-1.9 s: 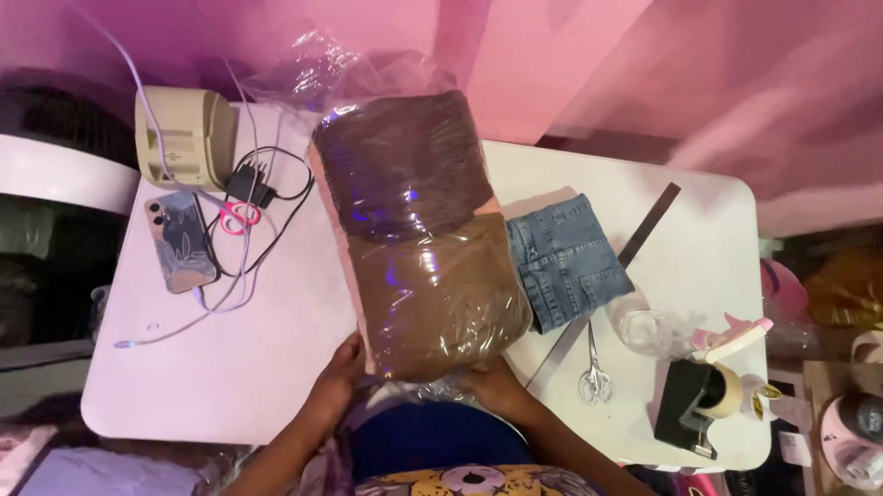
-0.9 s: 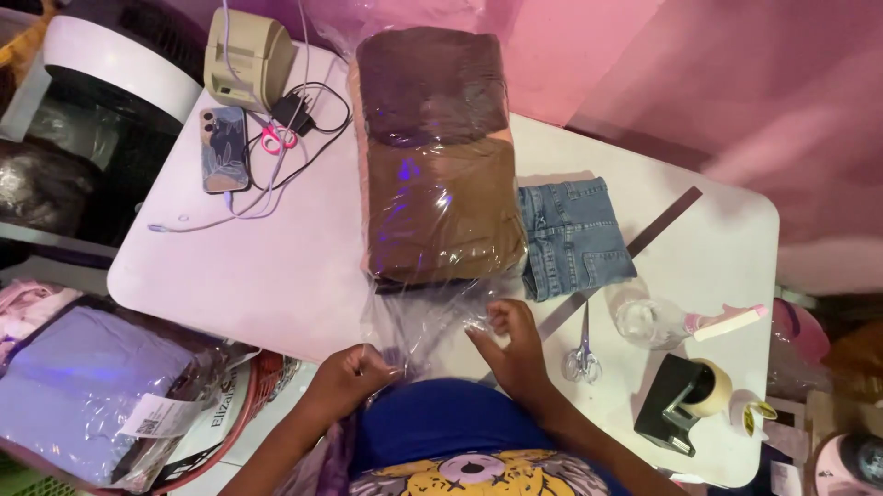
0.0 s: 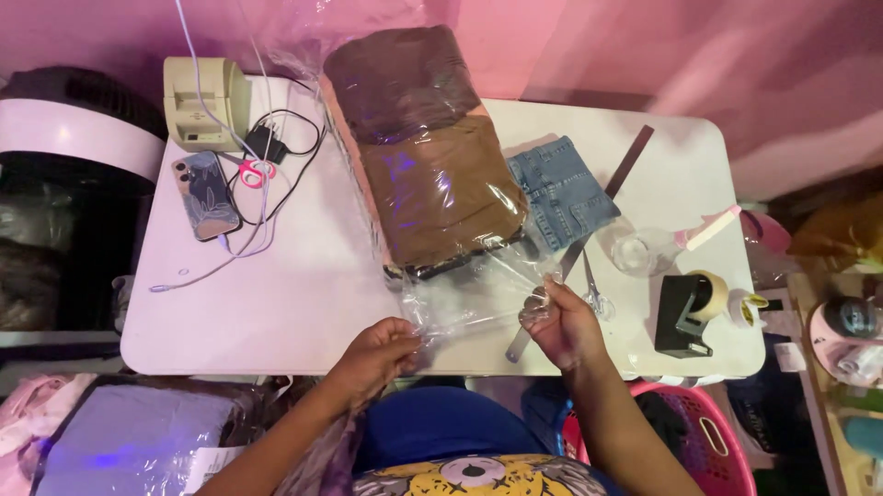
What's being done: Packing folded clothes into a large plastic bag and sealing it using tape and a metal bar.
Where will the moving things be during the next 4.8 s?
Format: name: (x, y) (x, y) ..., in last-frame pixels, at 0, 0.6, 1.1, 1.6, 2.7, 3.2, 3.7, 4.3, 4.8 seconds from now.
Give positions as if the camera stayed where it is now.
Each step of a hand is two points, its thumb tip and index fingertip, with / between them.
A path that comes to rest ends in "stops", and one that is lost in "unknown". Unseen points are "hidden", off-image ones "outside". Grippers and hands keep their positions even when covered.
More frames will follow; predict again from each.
clear plastic bag of folded clothes: (424, 158) (426, 147) (431, 155) (435, 156) (443, 172) (441, 168) (434, 157) (425, 154) (420, 154)
clear spray bottle with pink and white trigger: (660, 247) (660, 247) (660, 247) (660, 247) (488, 322) (529, 302) (510, 301) (688, 282) (674, 228)
left hand: (415, 342)/(416, 339) (412, 337)/(384, 336) (438, 312)/(440, 307) (435, 309)/(445, 284) (452, 357)/(480, 333) (450, 376)/(480, 357) (425, 381)/(453, 352) (376, 396)/(355, 353) (382, 398)/(355, 358)
right hand: (548, 284)/(549, 282) (574, 264)/(549, 226) (498, 298)/(502, 252) (570, 321)/(562, 310) (491, 365)/(473, 347) (517, 284)/(520, 277) (513, 310)/(508, 295) (702, 271)/(711, 219) (670, 210)/(735, 176)

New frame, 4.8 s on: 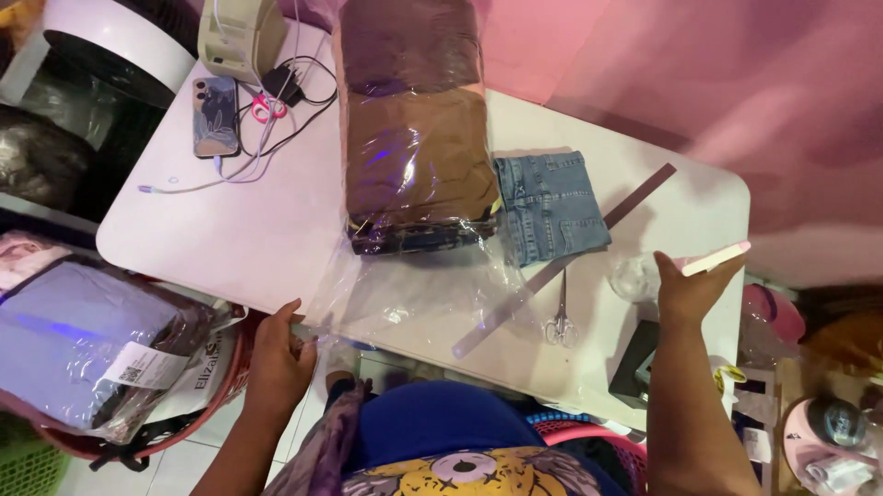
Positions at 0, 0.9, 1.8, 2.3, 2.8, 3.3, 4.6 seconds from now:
long metal ruler: (566, 260) (560, 253) (561, 249) (558, 185) (392, 310) (393, 287) (396, 272)
left hand: (310, 351)/(296, 304) (306, 349)/(310, 307) (285, 328)/(286, 297) (251, 326)/(253, 307) (259, 336)/(272, 305) (264, 314)/(283, 290) (291, 267)/(294, 267)
right hand: (660, 256)/(733, 238) (538, 279)/(550, 303) (512, 327)/(563, 297) (532, 310)/(556, 289) (525, 331)/(496, 324) (505, 302)/(466, 294) (498, 290)/(460, 285)

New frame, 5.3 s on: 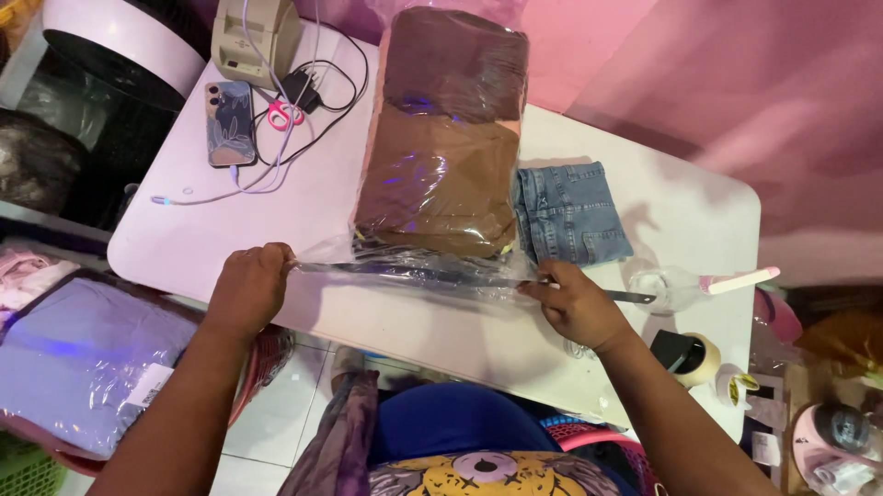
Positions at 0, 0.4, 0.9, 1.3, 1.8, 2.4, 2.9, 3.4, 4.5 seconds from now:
long metal ruler: (448, 280) (446, 277) (444, 275) (443, 279) (444, 276) (442, 266) (446, 264) (436, 261) (451, 255)
left hand: (290, 265)/(285, 261) (286, 268)/(286, 263) (285, 264)/(286, 260) (277, 271)/(282, 269) (288, 256)/(302, 252) (297, 259)/(293, 264) (305, 235)/(292, 257) (313, 235)/(293, 258) (346, 245)/(329, 256)
right hand: (543, 299)/(523, 289) (554, 294)/(549, 292) (540, 288)/(549, 289) (548, 277)/(542, 272) (545, 305)/(544, 284) (549, 276)/(555, 286) (532, 279)/(558, 276) (534, 278)/(555, 249) (543, 259)/(561, 280)

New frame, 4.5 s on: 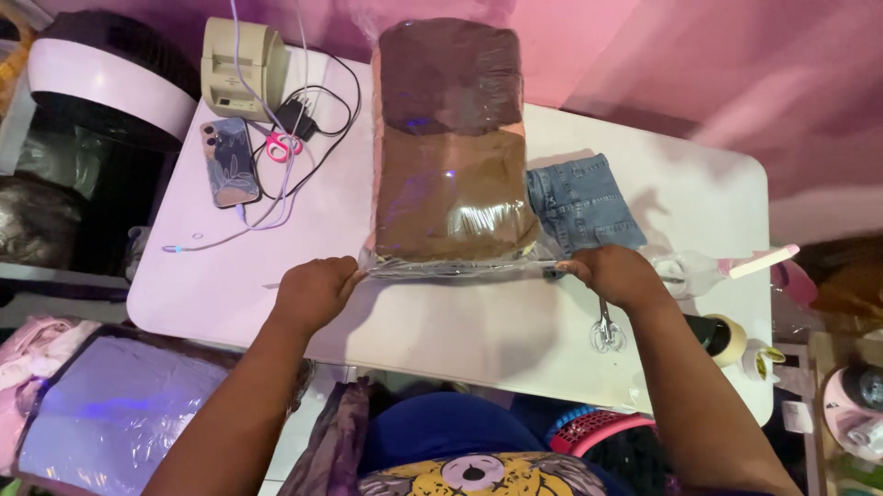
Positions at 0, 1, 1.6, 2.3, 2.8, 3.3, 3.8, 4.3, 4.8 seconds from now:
clear plastic bag of folded clothes: (450, 143) (441, 135) (440, 139) (431, 133) (445, 141) (454, 137) (448, 136) (401, 134) (390, 142)
long metal ruler: (469, 269) (475, 256) (472, 256) (465, 251) (470, 256) (477, 259) (475, 259) (443, 259) (431, 266)
left hand: (362, 271)/(346, 283) (364, 263)/(345, 272) (361, 259)/(342, 271) (363, 256)/(342, 269) (362, 261)/(343, 271) (366, 264)/(349, 271) (363, 264)/(344, 273) (333, 269)/(315, 270) (314, 275)/(297, 280)
right hand: (563, 263)/(583, 281) (673, 371)/(707, 373) (727, 380)/(720, 377) (721, 388)/(697, 400) (535, 360)/(550, 368) (493, 262)/(510, 269) (655, 264)/(661, 302) (733, 379)/(719, 375) (719, 369)/(711, 382)

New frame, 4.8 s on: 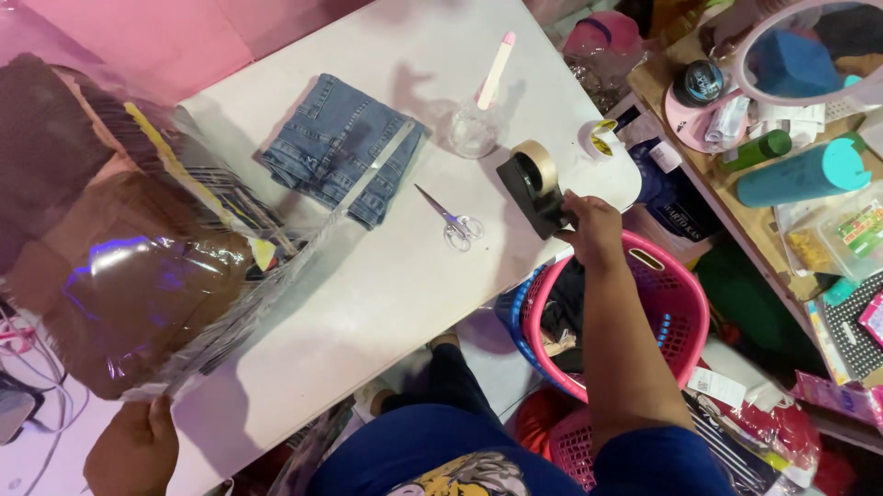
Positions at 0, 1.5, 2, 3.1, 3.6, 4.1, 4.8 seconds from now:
clear plastic bag of folded clothes: (117, 220) (99, 199) (84, 200) (83, 203) (100, 204) (95, 202) (110, 195)
long metal ruler: (283, 289) (265, 285) (251, 286) (281, 279) (286, 286) (285, 277) (282, 274)
left hand: (158, 402)/(154, 413) (171, 368)/(169, 381) (169, 362)/(169, 378) (172, 378)/(166, 403) (172, 379)/(169, 401) (175, 376)/(169, 392) (185, 360)/(181, 373)
right hand: (573, 191)/(573, 207) (244, 297)/(257, 305) (212, 301)/(253, 288) (577, 179)/(574, 183) (589, 193)/(586, 192) (597, 213)/(588, 224) (317, 352)/(335, 333)

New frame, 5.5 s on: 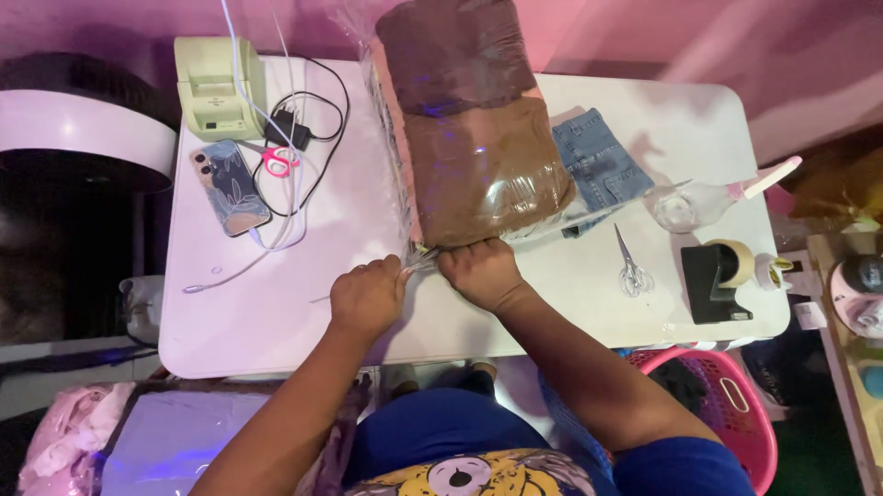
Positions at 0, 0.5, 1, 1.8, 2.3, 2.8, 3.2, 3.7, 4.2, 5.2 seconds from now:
clear plastic bag of folded clothes: (469, 121) (471, 127) (476, 136) (472, 141) (460, 146) (477, 138) (477, 138) (467, 133) (449, 140) (458, 134)
long metal ruler: (505, 245) (502, 243) (513, 248) (487, 269) (508, 275) (853, 224) (516, 100) (436, 116) (422, 159) (411, 216)
left hand: (405, 271)/(389, 279) (406, 271)/(390, 279) (402, 284)/(396, 281) (333, 283)/(335, 273) (328, 283)/(330, 274) (341, 286)/(328, 274) (599, 262)/(588, 148) (590, 224)/(591, 216) (587, 257)/(583, 248) (590, 239)/(571, 217)
right hand: (448, 251)/(454, 261) (484, 239)/(509, 254) (650, 235)/(648, 195) (609, 266)/(622, 261) (740, 272)/(749, 275) outside (630, 242)/(618, 236) (550, 294)/(580, 237) (566, 261)/(561, 259) (537, 278)/(539, 266)

